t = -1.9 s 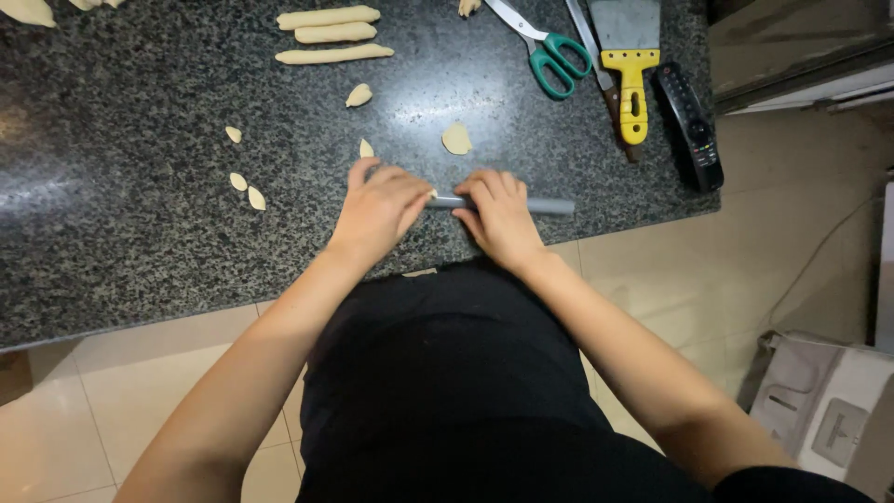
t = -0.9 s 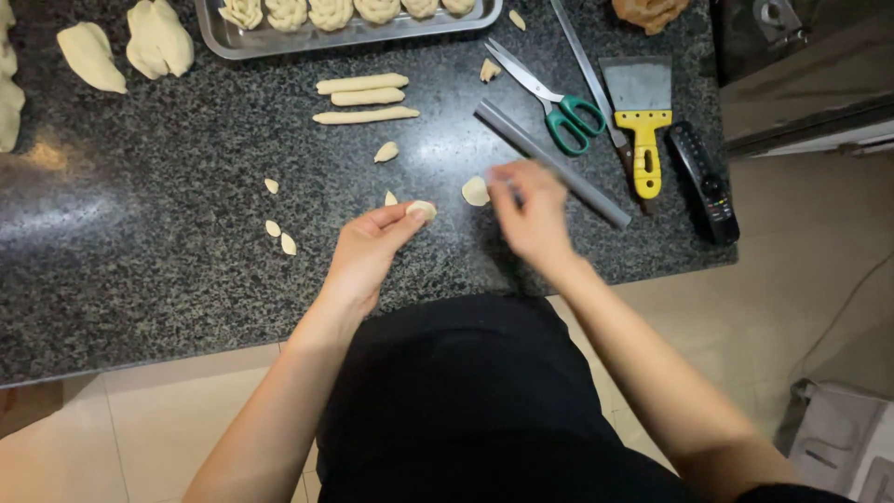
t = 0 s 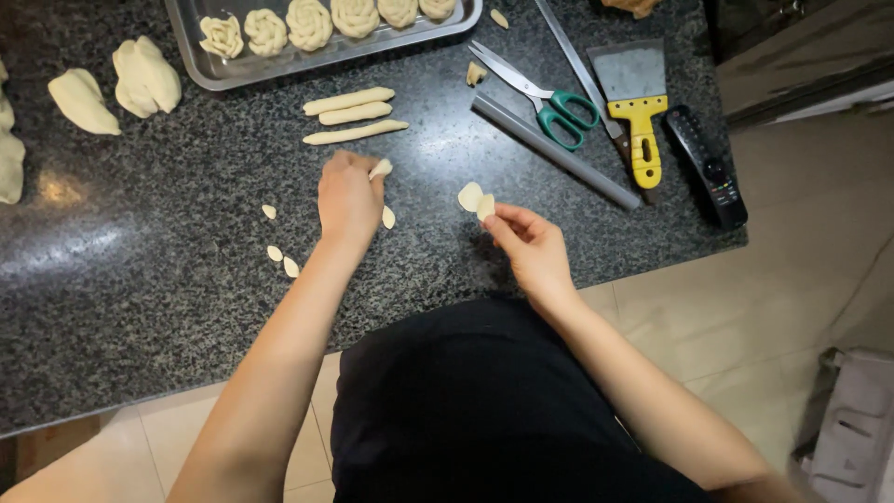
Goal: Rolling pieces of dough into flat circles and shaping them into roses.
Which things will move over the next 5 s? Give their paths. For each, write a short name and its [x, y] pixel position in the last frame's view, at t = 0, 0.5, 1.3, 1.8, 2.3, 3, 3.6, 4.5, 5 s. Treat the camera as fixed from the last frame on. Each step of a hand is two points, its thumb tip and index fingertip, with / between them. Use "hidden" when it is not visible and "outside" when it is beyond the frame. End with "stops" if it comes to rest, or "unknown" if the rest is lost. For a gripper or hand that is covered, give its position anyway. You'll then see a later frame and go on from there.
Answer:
dough rose bud: [381, 169] [387, 184] [481, 221] [479, 224] [482, 239] [492, 250] [475, 241] [485, 218] [489, 261]
flat dough petal: [486, 208] [474, 209] [514, 214] [506, 222] [506, 233] [507, 240] hidden hidden hidden
left hand: [384, 171]/[381, 164] [384, 188]/[377, 165] [477, 247]/[477, 202] [475, 254]/[474, 210] [481, 264]/[472, 226] [485, 279]/[474, 242] [473, 265]/[450, 235] [452, 259]/[428, 211] [485, 299]/[467, 226]
right hand: [489, 221]/[485, 211] [484, 216]/[475, 211] [531, 252]/[518, 218] [515, 261]/[503, 223] [519, 260]/[506, 237] [518, 265]/[521, 242] [513, 287]/[498, 260] [507, 284]/[499, 244] [501, 286]/[515, 282]

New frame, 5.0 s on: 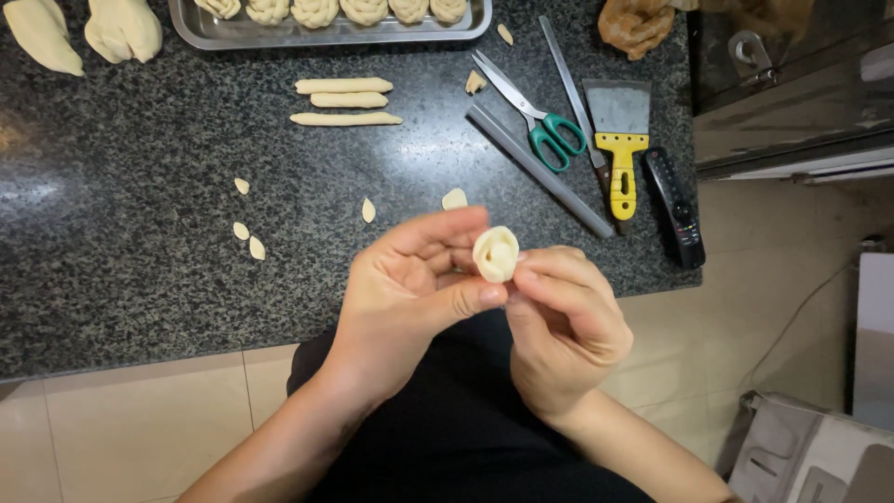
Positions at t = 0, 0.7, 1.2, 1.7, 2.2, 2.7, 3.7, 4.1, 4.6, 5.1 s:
dough rose bud: [496, 254] [487, 259] [478, 226] [469, 228] [470, 231] [468, 230] [465, 222] [456, 213] [457, 219] [351, 173]
left hand: [489, 292]/[477, 217] [490, 274]/[496, 234] [465, 260]/[487, 219] [465, 256]/[477, 216] [472, 268]/[465, 206] [468, 258]/[457, 211] [454, 250]/[418, 183] [445, 240]/[400, 178] [445, 245]/[400, 180] [352, 179]/[309, 145]
right hand: [503, 282]/[520, 278] [509, 266]/[507, 244] [480, 255]/[497, 218] [486, 253]/[504, 214] [487, 243]/[476, 214] [487, 230]/[454, 223] [484, 236]/[470, 211] [483, 240]/[472, 212] [467, 246]/[473, 232] [495, 241]/[496, 232]

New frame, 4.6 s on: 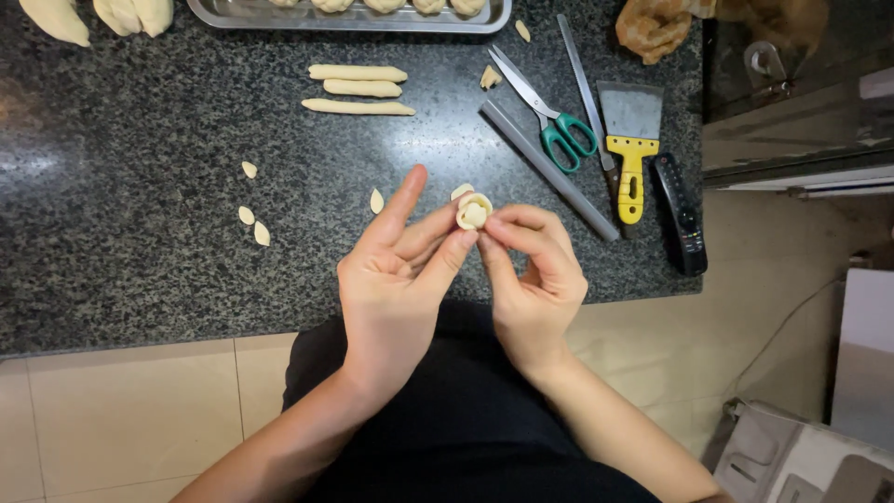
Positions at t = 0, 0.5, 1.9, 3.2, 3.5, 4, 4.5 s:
gray rolling pin: [550, 170] [550, 170] [548, 163] [477, 260] [480, 259] [478, 255] [474, 254]
dough rose bud: [474, 211] [361, 162] [329, 149] stops
left hand: [462, 236]/[418, 169] [363, 168]/[320, 131] [355, 198]/[360, 187] [386, 221]/[382, 192] [420, 200]/[400, 153] [418, 193]/[389, 148] [409, 195]/[399, 163]
right hand: [482, 239]/[490, 225] [508, 236]/[509, 226] [546, 175]/[557, 146] [476, 269]/[477, 253] [474, 265]/[482, 217] [459, 245]/[488, 198] [446, 257]/[478, 206]

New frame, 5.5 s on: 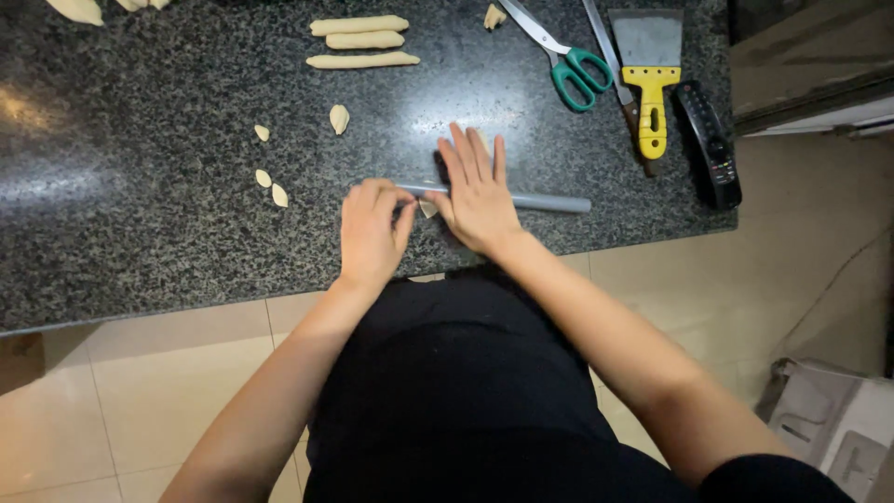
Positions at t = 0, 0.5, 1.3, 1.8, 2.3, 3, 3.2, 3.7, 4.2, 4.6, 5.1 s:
gray rolling pin: [486, 197] [492, 188] [496, 163] [556, 133] stops
dough rose bud: [339, 119] [339, 119] [339, 119] [339, 119] [339, 119] [339, 119] [339, 119] [339, 119] [351, 116] [361, 125] [458, 132]
small dough piece: [427, 208] [429, 203] [431, 196] [434, 200] [434, 201] [441, 182] [441, 184] [458, 172] [470, 158] [460, 165] [504, 127]
left hand: [413, 208]/[406, 199] [420, 225]/[418, 217] [428, 191]/[421, 183] [431, 189]/[424, 191] [418, 188]/[418, 179] [429, 174]/[412, 149] [430, 175]/[409, 148] [409, 175]/[394, 154] [355, 119]/[344, 119] [369, 132]/[344, 106] [465, 160]/[445, 119]
right hand: [429, 195]/[446, 139] [409, 160]/[416, 108] [475, 173]/[485, 152] [508, 145]/[529, 116] [447, 202]/[438, 185] [451, 171]/[436, 167] [456, 168]/[443, 167] [476, 162]/[455, 159] [499, 156]/[474, 143] [489, 166]/[465, 151] [544, 155]/[517, 101]

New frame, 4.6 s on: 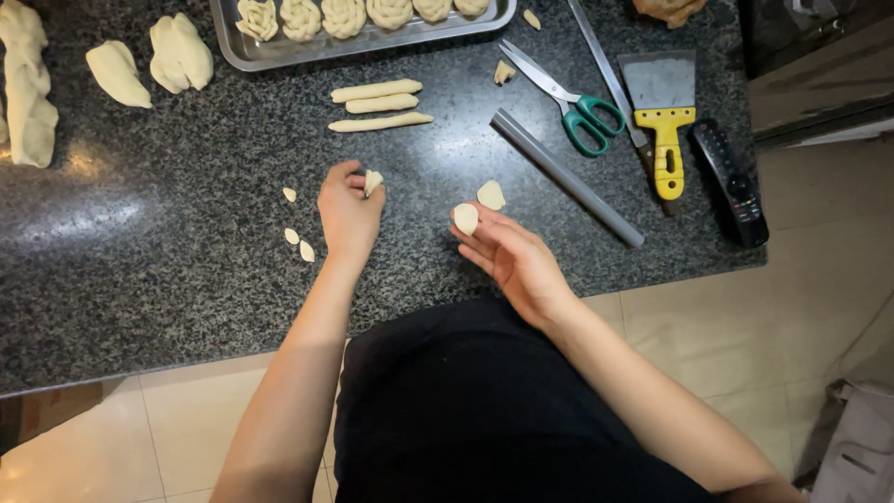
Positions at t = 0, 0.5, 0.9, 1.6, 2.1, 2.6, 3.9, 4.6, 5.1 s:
dough rose bud: [372, 182] [455, 205] [480, 231] [475, 248] [465, 236] [482, 249] [487, 269] [477, 276] [469, 270]
small dough piece: [465, 218] [501, 194] [512, 214] [497, 233] [489, 233] [503, 251] hidden hidden hidden
left hand: [379, 187]/[355, 165] [462, 231]/[443, 192] [491, 257]/[430, 182] [486, 273]/[396, 180] [467, 262]/[376, 176] [468, 275]/[447, 220] [469, 293]/[474, 243] [451, 307]/[397, 201] [450, 301]/[374, 193]
right hand: [490, 223]/[469, 206] [535, 229]/[510, 174] [543, 283]/[531, 190] [522, 346]/[525, 210] [529, 386]/[582, 232] [515, 274]/[515, 240] [504, 283]/[516, 271] [499, 294]/[520, 262] [489, 297]/[520, 249]

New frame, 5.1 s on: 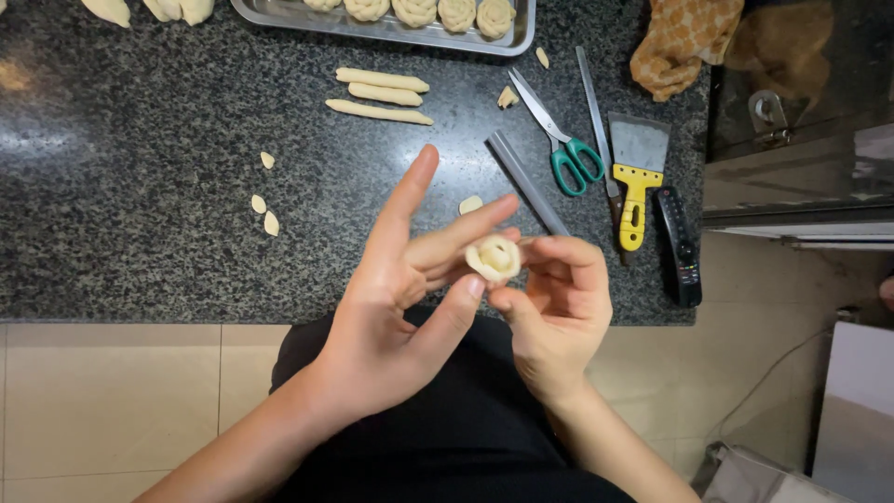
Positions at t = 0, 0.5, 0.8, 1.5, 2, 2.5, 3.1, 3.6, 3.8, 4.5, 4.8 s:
dough rose bud: [493, 257] [488, 247] [490, 232] [484, 248] [492, 241] [470, 253] [478, 261] [476, 260] [480, 257] [485, 259] [488, 260]
left hand: [476, 283]/[419, 158] [480, 275]/[406, 155] [473, 268]/[402, 164] [453, 260]/[399, 173] [468, 272]/[452, 193] [470, 276]/[464, 226] [475, 279]/[473, 241] [475, 286]/[467, 225] [481, 289]/[479, 232] [479, 288]/[484, 238] [481, 289]/[486, 236]
right hand: [495, 290]/[536, 248] [497, 276]/[513, 248] [498, 265]/[501, 232] [492, 274]/[490, 238] [502, 257]/[490, 228] [518, 264]/[511, 221] [527, 252]/[503, 231] [494, 281]/[496, 226] [495, 277]/[496, 227] [498, 287]/[533, 219] [497, 281]/[536, 218]

